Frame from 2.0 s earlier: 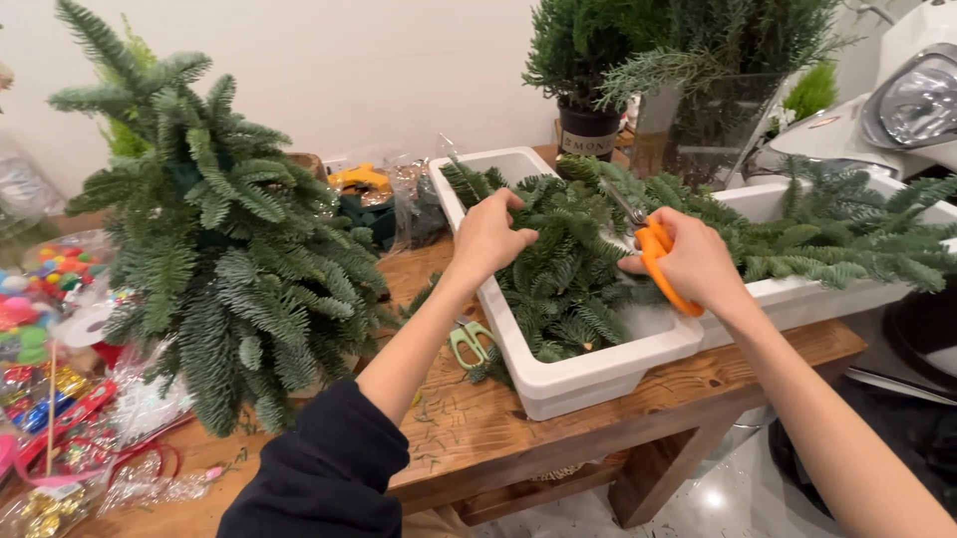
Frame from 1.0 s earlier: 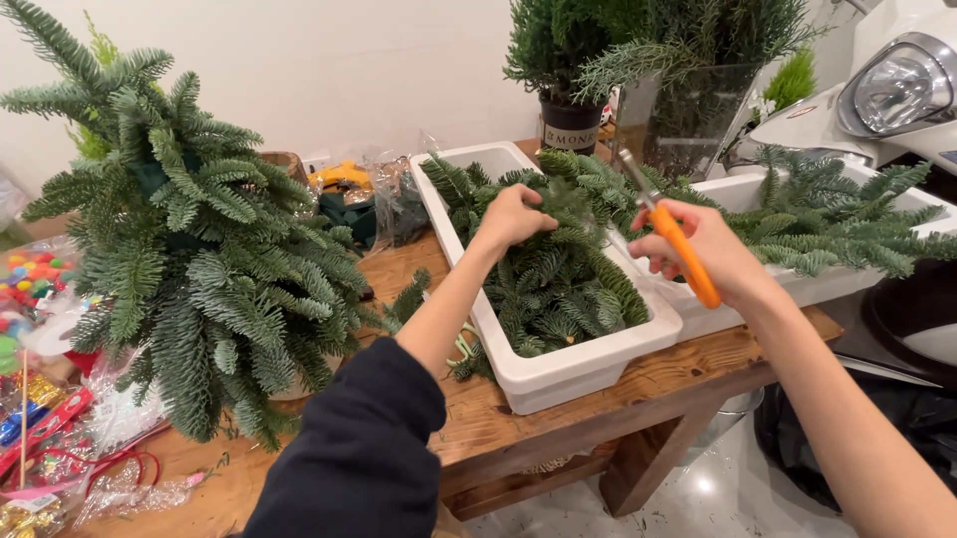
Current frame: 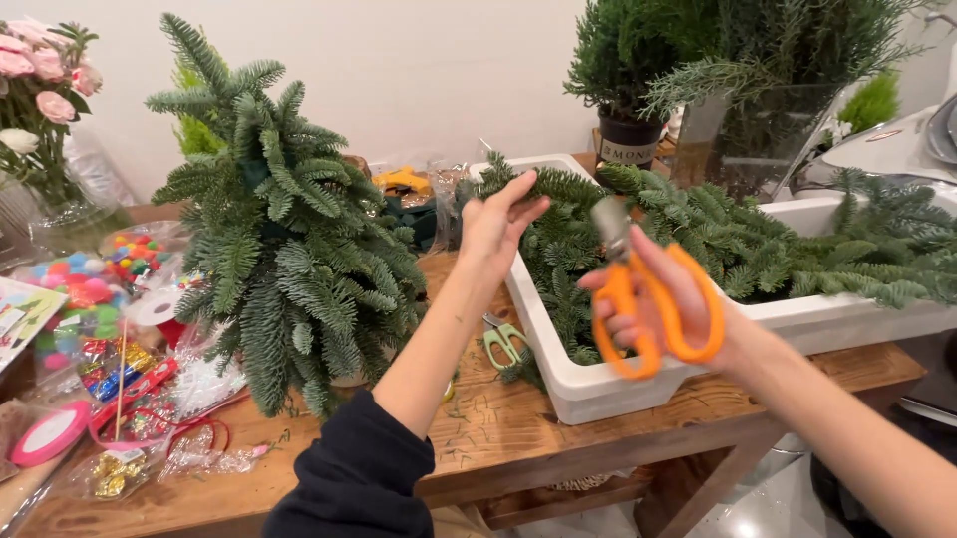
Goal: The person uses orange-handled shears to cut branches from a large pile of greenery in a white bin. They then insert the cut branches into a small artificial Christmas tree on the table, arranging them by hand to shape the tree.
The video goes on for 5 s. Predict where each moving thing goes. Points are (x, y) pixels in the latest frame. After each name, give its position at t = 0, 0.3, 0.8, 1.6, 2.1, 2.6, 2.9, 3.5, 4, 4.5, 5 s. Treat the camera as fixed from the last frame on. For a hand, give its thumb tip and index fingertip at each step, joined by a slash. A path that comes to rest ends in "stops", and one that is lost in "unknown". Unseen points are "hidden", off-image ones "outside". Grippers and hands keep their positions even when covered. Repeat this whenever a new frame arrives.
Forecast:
orange-handled shears: (640, 284) (599, 271) (602, 292) (643, 264) (625, 278) (628, 282) (628, 286) (642, 282) (664, 271) stops
small fir sprig: (550, 185) (550, 197) (547, 226) (542, 197) (550, 207) (549, 212) (546, 220) (546, 227) (552, 207) (563, 203) (571, 205)
left hand: (534, 173)/(507, 188) (542, 187)/(525, 198) (548, 216)/(537, 222) (531, 176)/(501, 192) (555, 196)/(539, 208) (560, 199)/(543, 213) (554, 215)/(555, 223) (545, 222)/(548, 221) (541, 209)/(549, 196) (558, 207)/(569, 191) (565, 209)/(577, 193)
right hand: (634, 226)/(585, 280) (618, 203)/(542, 278) (607, 226)/(568, 298) (596, 261)/(624, 276) (581, 285)/(626, 286) (581, 289)/(629, 292) (587, 294)/(633, 305) (595, 281)/(630, 302) (615, 264)/(644, 296) (618, 251)/(638, 293) (623, 242)/(643, 285)

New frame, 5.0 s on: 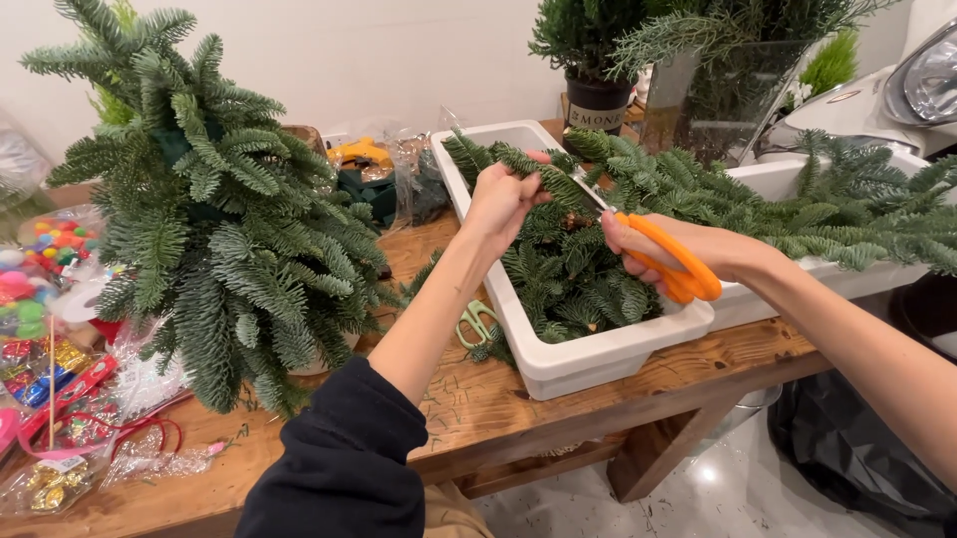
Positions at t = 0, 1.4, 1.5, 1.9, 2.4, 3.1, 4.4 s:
orange-handled shears: (643, 236) (628, 251) (627, 250) (628, 250) (629, 253) (652, 239) (655, 242)
small fir sprig: (541, 173) (536, 183) (535, 182) (537, 184) (535, 195) (533, 184) (537, 182)
left hand: (535, 178)/(547, 160) (526, 186)/(538, 173) (527, 185)/(539, 172) (530, 190)/(542, 174) (529, 202)/(539, 185) (520, 191)/(532, 172) (530, 191)/(541, 174)
right hand: (596, 213)/(617, 257) (580, 279)/(636, 257) (579, 278)/(636, 256) (579, 280)/(638, 259) (581, 279)/(637, 267) (610, 218)/(633, 263) (610, 213)/(632, 267)

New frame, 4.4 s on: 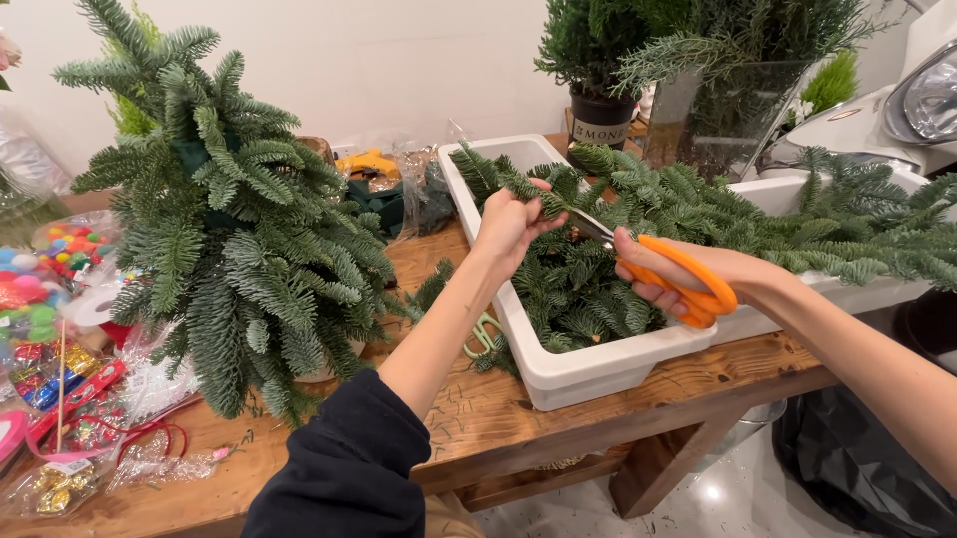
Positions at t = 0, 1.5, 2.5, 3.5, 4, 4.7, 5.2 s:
orange-handled shears: (652, 257) (443, 381) (455, 384) stops
small fir sprig: (538, 196) (2, 274) (131, 140) (155, 172) (146, 184) (157, 179) (162, 175)
left hand: (531, 204)/(543, 189) (35, 239)/(23, 247) (95, 205)/(28, 134) (170, 187)/(127, 173) (135, 192)/(141, 162) (149, 201)/(154, 164) (139, 194)/(148, 162)
right hand: (608, 228)/(631, 282) (430, 392)/(451, 385) (158, 170)/(111, 130) (121, 94)/(181, 63) (148, 14)/(182, 34) (242, 114)/(262, 84) (60, 54)/(154, 66)

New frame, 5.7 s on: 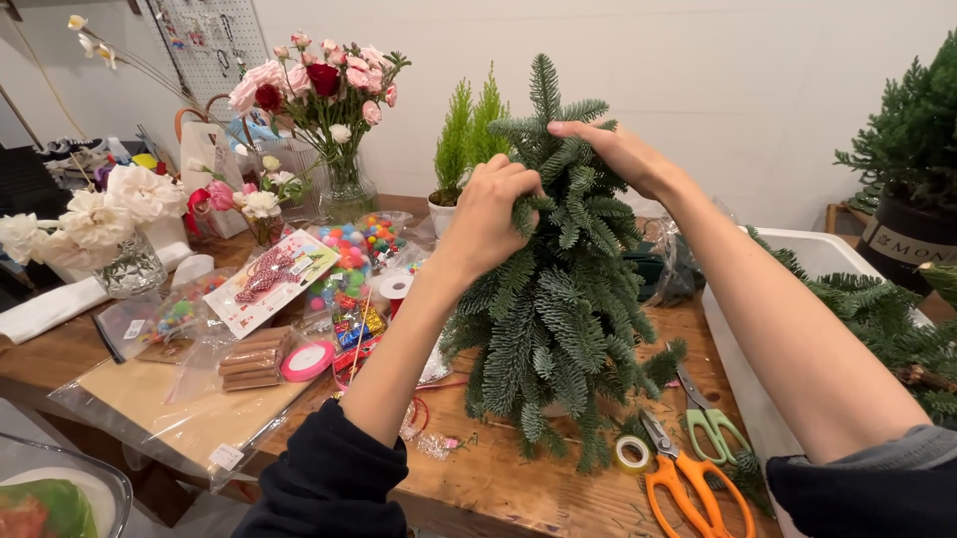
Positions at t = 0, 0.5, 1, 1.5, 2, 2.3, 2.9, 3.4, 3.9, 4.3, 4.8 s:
small fir sprig: (525, 209) (542, 206) (536, 206) (540, 210) (548, 212) (552, 213) (560, 209) (550, 222) (558, 218) (559, 217) (541, 214)
left hand: (524, 224)/(534, 204) (517, 216)/(544, 197) (511, 215)/(538, 201) (515, 220)/(537, 206) (514, 218)/(542, 209) (521, 217)/(546, 206) (536, 215)/(551, 202) (522, 219)/(546, 213) (527, 222)/(553, 205) (528, 215)/(555, 202) (514, 225)/(529, 188)
right hand: (541, 129)/(567, 134) (541, 139)/(550, 150) (546, 130)/(561, 137) (543, 127)/(563, 134) (553, 129)/(569, 138) (554, 133)/(567, 140) (558, 131)/(569, 145) (549, 129)/(560, 146) (560, 132)/(575, 151) (556, 131)/(573, 152) (559, 110)/(573, 123)

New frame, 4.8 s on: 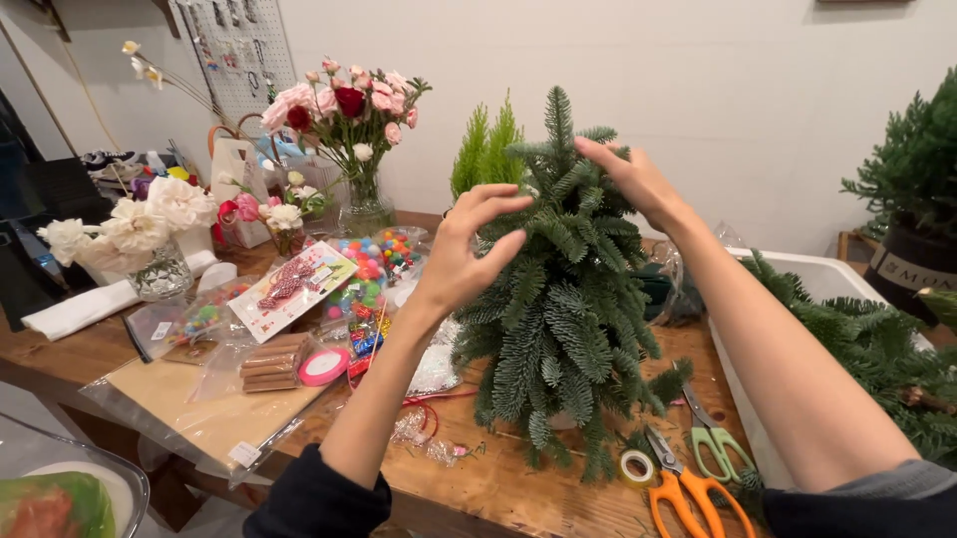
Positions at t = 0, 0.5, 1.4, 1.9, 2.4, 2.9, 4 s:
orange-handled shears: (685, 487) (685, 487) (685, 487) (696, 504) (724, 501) (753, 505) (823, 428)
left hand: (521, 239)/(536, 206) (518, 216)/(524, 215) (844, 346)/(856, 346) (888, 412)/(906, 419) (835, 437)/(850, 405) (871, 373)/(857, 386) (608, 425)/(616, 427)
right hand: (565, 136)/(579, 148) (799, 257)/(783, 263) (731, 537)/(717, 525) (692, 530)/(709, 495) (719, 484)/(709, 449) (729, 478)/(715, 485) (780, 427)/(762, 412)

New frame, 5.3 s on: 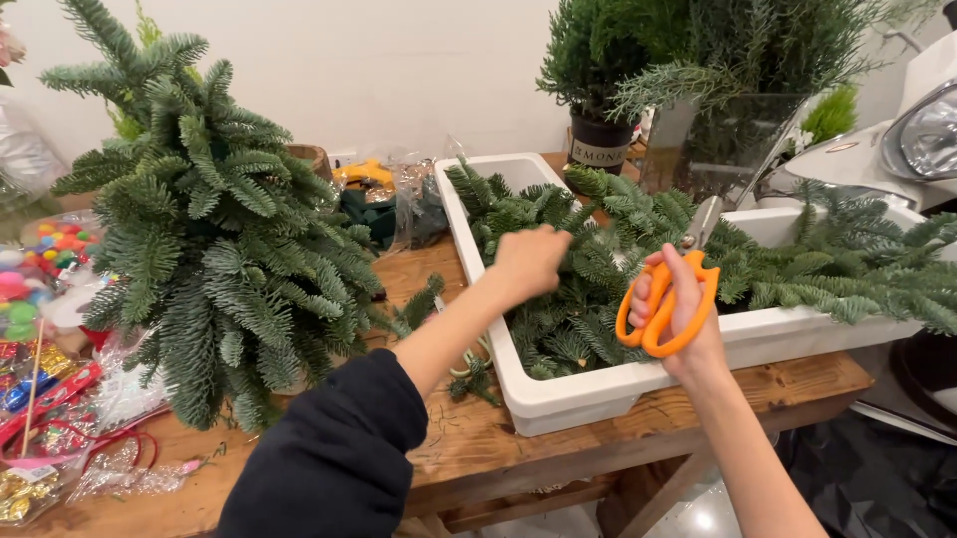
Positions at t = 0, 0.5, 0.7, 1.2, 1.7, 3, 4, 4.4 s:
orange-handled shears: (676, 284) (679, 282) (676, 282) (668, 278) (665, 281) (670, 262) (660, 272) (672, 267)
long forked fir branch: hidden (565, 266) (573, 262) (562, 235) (559, 158) (626, 217) stops
bushy fir branch: hidden hidden hidden hidden (507, 219) (532, 213) (544, 113) (576, 204)
left hand: (553, 285)/(562, 252) (542, 229)/(546, 213) (557, 258)/(548, 211) (554, 224)/(532, 205) (548, 147)/(537, 148) (504, 238)/(523, 218) (523, 68)/(529, 66) (571, 125)/(583, 127)
right hand: (668, 245)/(649, 260) (674, 244)/(655, 259) (667, 244)/(649, 257) (660, 242)/(641, 257) (649, 245)/(632, 252) (633, 267)/(649, 246) (622, 264)/(631, 264) (633, 243)/(636, 248)

